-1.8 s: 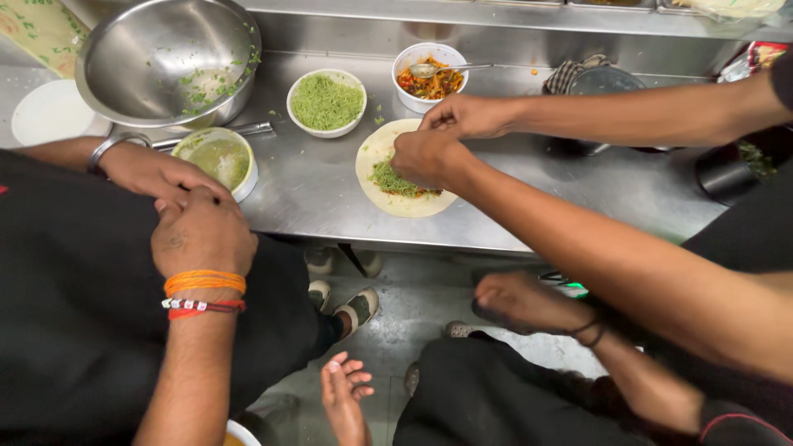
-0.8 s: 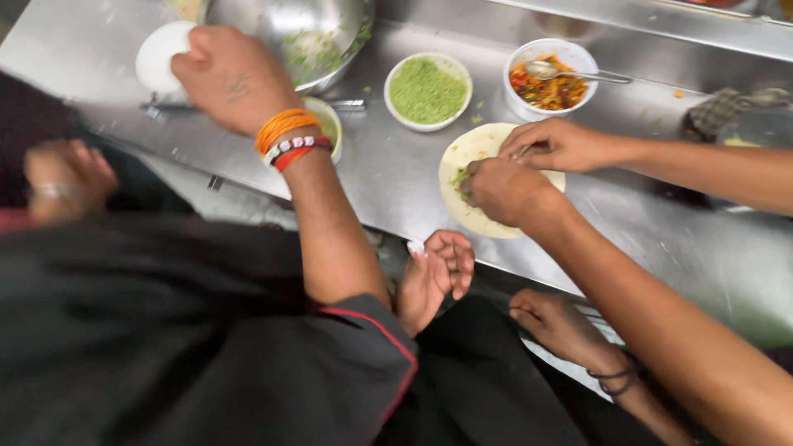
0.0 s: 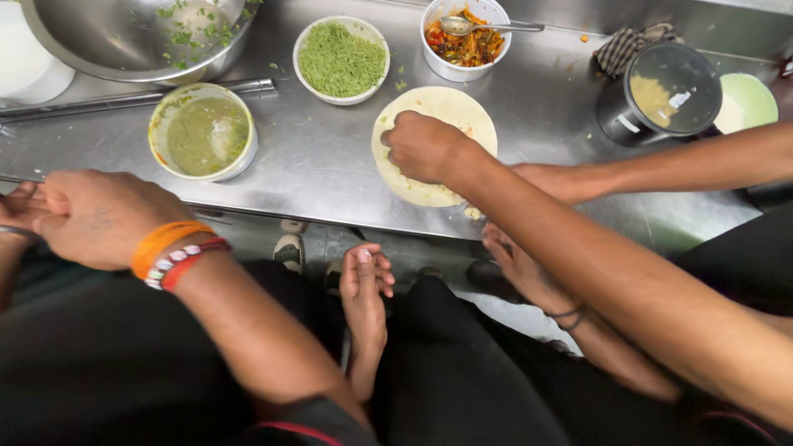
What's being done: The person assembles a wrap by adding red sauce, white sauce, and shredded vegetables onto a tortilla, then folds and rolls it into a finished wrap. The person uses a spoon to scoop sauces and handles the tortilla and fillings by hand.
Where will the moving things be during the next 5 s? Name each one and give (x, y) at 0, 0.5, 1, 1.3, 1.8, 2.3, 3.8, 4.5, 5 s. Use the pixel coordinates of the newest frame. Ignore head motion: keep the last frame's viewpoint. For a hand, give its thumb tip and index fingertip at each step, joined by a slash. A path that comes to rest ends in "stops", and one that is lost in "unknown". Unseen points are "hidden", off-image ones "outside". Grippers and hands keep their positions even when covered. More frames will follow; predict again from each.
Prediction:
white tub of mixed vegetables: (466, 36) (466, 36) (466, 36) (466, 36) (466, 36) (481, 11) (514, 50) stops
white bowl of green rice: (341, 59) (341, 59) (341, 59) (341, 59) (341, 59) (341, 59) (341, 59) (341, 59) (329, 84)
left hand: (364, 254)/(379, 250) (336, 194)/(346, 187) outside (617, 18)/(614, 17) (613, 26)/(613, 31) outside (491, 23)/(483, 26) (352, 215)/(355, 211) (339, 120)/(350, 121)
right hand: (401, 162)/(404, 157) (401, 169)/(404, 172) (424, 157)/(418, 157) (434, 159)/(429, 159) (449, 172)/(443, 173) (441, 176)/(438, 175) (410, 177)/(405, 171) (425, 152)/(422, 149) (443, 158)/(429, 157)

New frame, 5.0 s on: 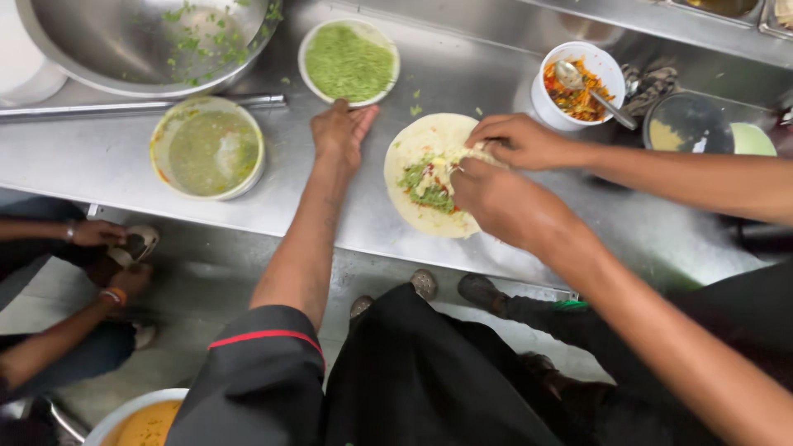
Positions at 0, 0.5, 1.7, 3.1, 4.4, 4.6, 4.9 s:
tortilla with fillings: (440, 176) (440, 176) (440, 176) (440, 176) (440, 176) (440, 176) (477, 177)
white bowl of green rice: (348, 62) (352, 45) stops
left hand: (346, 102)/(356, 104) (383, 175)/(376, 158) (423, 184)/(428, 172) (418, 178)/(423, 177) (391, 214)/(386, 202) (404, 197)/(395, 176) (423, 190)/(417, 166)
right hand: (485, 185)/(467, 179) (531, 188)/(516, 175) (489, 239)/(493, 232) (484, 177)/(456, 167) (537, 217)/(535, 208) (541, 209)/(542, 198) (533, 204)/(544, 192)

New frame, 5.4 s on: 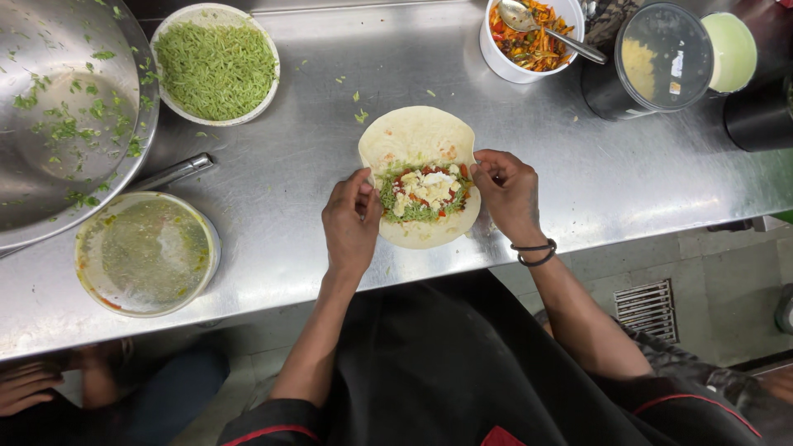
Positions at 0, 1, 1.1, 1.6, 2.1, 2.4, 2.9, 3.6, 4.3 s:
tortilla with fillings: (419, 177) (419, 173) (419, 173) (422, 175) (423, 181) (421, 179) (440, 163) (427, 159) (425, 176)
left hand: (377, 195)/(370, 170) (376, 197)/(365, 170) (377, 196)/(364, 169) (396, 189)/(370, 153) (397, 187)/(382, 151) (377, 188)/(349, 158) (378, 170)/(359, 141) (362, 171)/(346, 147) (373, 179)/(369, 159)
right hand: (473, 168)/(476, 156) (478, 168)/(476, 153) (478, 168)/(476, 151) (476, 165)/(474, 138) (470, 166)/(467, 131) (473, 159)/(473, 126) (482, 144)/(484, 121) (477, 141)/(473, 127) (487, 147)/(487, 134)

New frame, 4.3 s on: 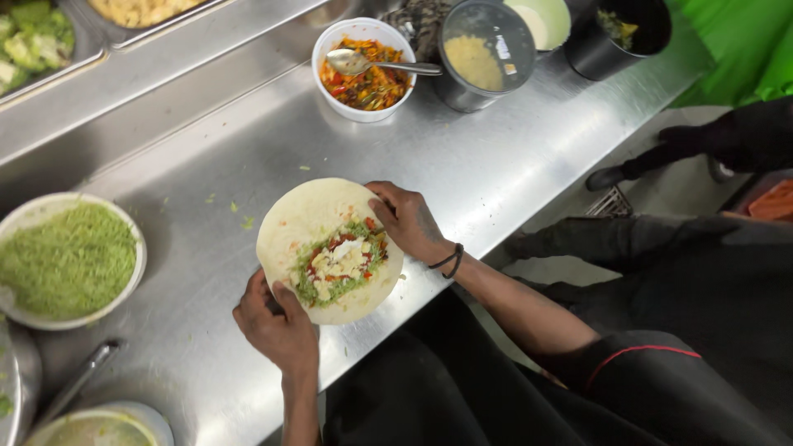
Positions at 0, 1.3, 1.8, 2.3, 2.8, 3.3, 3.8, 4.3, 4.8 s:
tortilla with fillings: (331, 250) (318, 229) (318, 224) (320, 226) (319, 226) (314, 232) (314, 229) stops
black and green cup of white sauce: (540, 20) (542, 109) (436, 127) (415, 99) stops
left hand: (279, 284)/(265, 269) (248, 263)/(244, 252) (252, 254)/(251, 244) (254, 257)/(250, 245) (254, 260)/(249, 247) (252, 263)/(245, 252) (253, 264)/(245, 254) (255, 267)/(241, 253) (252, 268)/(236, 250)
right hand: (369, 202)/(364, 189) (532, 157)/(543, 147) (451, 177)/(448, 144) (436, 171)/(432, 135) (439, 121)/(420, 106) (377, 185)/(335, 180) (371, 170)/(333, 177) (418, 121)/(415, 102) (429, 80)/(412, 94)

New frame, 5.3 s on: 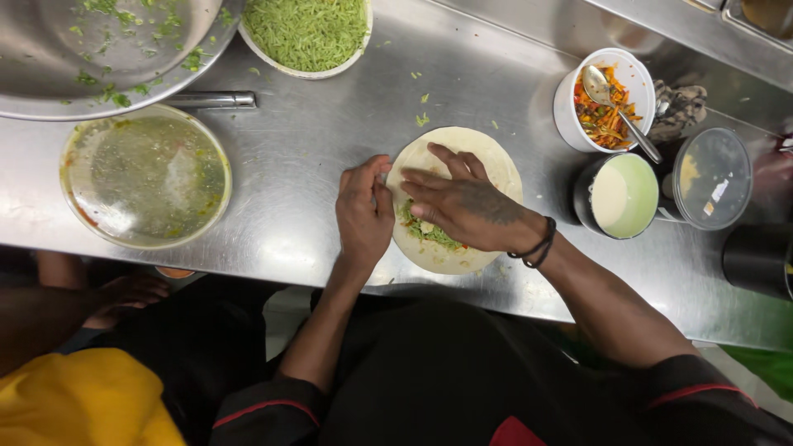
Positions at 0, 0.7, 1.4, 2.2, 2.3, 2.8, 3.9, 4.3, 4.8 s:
tortilla with fillings: (452, 201) (450, 202) (467, 195) (467, 198) (468, 197) (468, 202) stops
left hand: (378, 182)/(384, 159) (378, 183)/(383, 158) (405, 193)/(410, 163) (432, 199)/(429, 174) (432, 201)/(429, 174) (429, 208)/(429, 172) (423, 208)/(430, 174) (425, 207)/(429, 181) (403, 201)/(427, 176)
right hand: (418, 204)/(411, 176) (420, 192)/(416, 171) (540, 191)/(550, 171) (520, 196)/(515, 175) (519, 198)/(515, 173) (518, 210)/(507, 175) (508, 202)/(504, 174) (501, 201)/(507, 187) (526, 207)/(513, 190)

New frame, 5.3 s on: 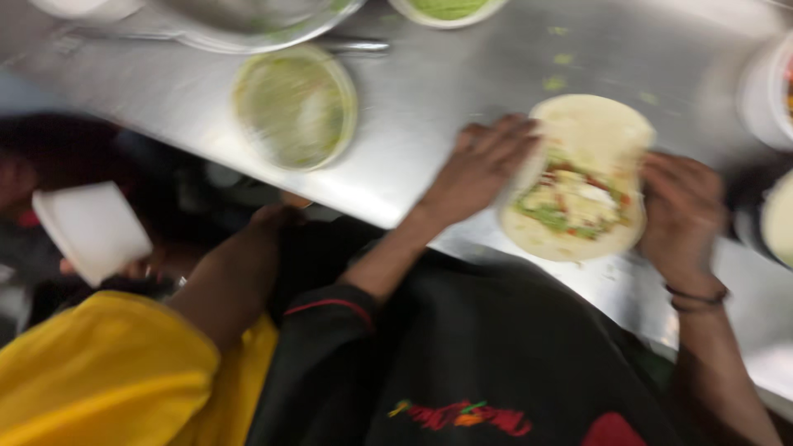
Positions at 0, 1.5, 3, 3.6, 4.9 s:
white tub of yellowish rice: (94, 233) (269, 150) (382, 250) (393, 220) (381, 198)
clear round plastic lid: hidden (281, 139) (373, 243) (384, 278) (540, 58)
left hand: (503, 166)/(531, 134) (251, 216)/(237, 220) (336, 172)/(396, 178) (320, 164)/(374, 158) (376, 188)/(393, 169)
right hand: (651, 187)/(640, 168) (641, 136)/(639, 112) (377, 227)/(356, 204) (446, 269)/(447, 230) (576, 195)/(587, 160)

